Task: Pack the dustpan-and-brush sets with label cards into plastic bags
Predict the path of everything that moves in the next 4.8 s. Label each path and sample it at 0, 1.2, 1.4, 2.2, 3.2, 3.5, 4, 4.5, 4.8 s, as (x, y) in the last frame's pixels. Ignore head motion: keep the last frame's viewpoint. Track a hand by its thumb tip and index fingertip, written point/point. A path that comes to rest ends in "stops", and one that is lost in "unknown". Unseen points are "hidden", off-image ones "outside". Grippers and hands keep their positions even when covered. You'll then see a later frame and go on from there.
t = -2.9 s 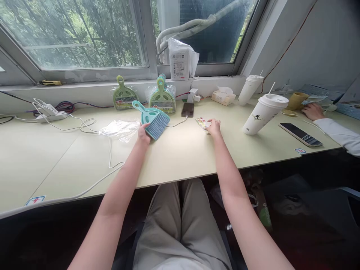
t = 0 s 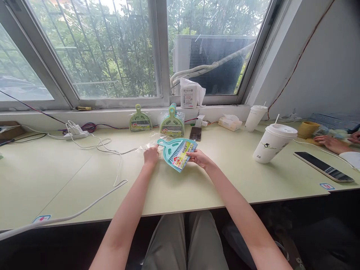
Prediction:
teal dustpan-and-brush set: (178, 151) (182, 144) (180, 145) (185, 140) (185, 141) (179, 139) (183, 141) stops
colorful label card: (183, 155) (186, 150) (184, 152) (189, 149) (187, 151) (183, 146) (186, 148) stops
clear plastic bag: (149, 146) (166, 125) (171, 127) (181, 131) (183, 139) (179, 136) (183, 140) (184, 142) (184, 144)
left hand: (157, 152)/(159, 146) (152, 137)/(152, 134) (165, 142)/(170, 141) (182, 151)/(183, 146) (180, 154)/(179, 145) (176, 150)/(175, 143) (179, 151)/(180, 146) (178, 150)/(183, 148) (180, 153)/(181, 149)
right hand: (187, 154)/(186, 151) (188, 150)/(187, 147) (186, 150)/(187, 148) (190, 148)/(191, 146) (197, 142)/(196, 144) (190, 147)/(189, 144) (188, 149)/(190, 146) stops

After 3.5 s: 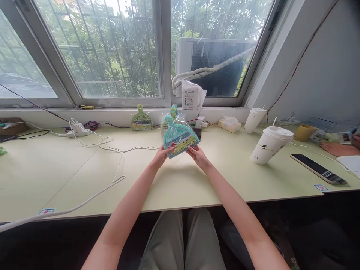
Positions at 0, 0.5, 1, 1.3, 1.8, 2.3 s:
clear plastic bag: (179, 135) (182, 139) (184, 140) (183, 143) (183, 143) (174, 142)
left hand: (176, 148)/(175, 142) (179, 150)/(180, 145) (177, 148)/(183, 147) (179, 152)/(181, 148) (181, 153)/(181, 148) (170, 150)/(170, 145)

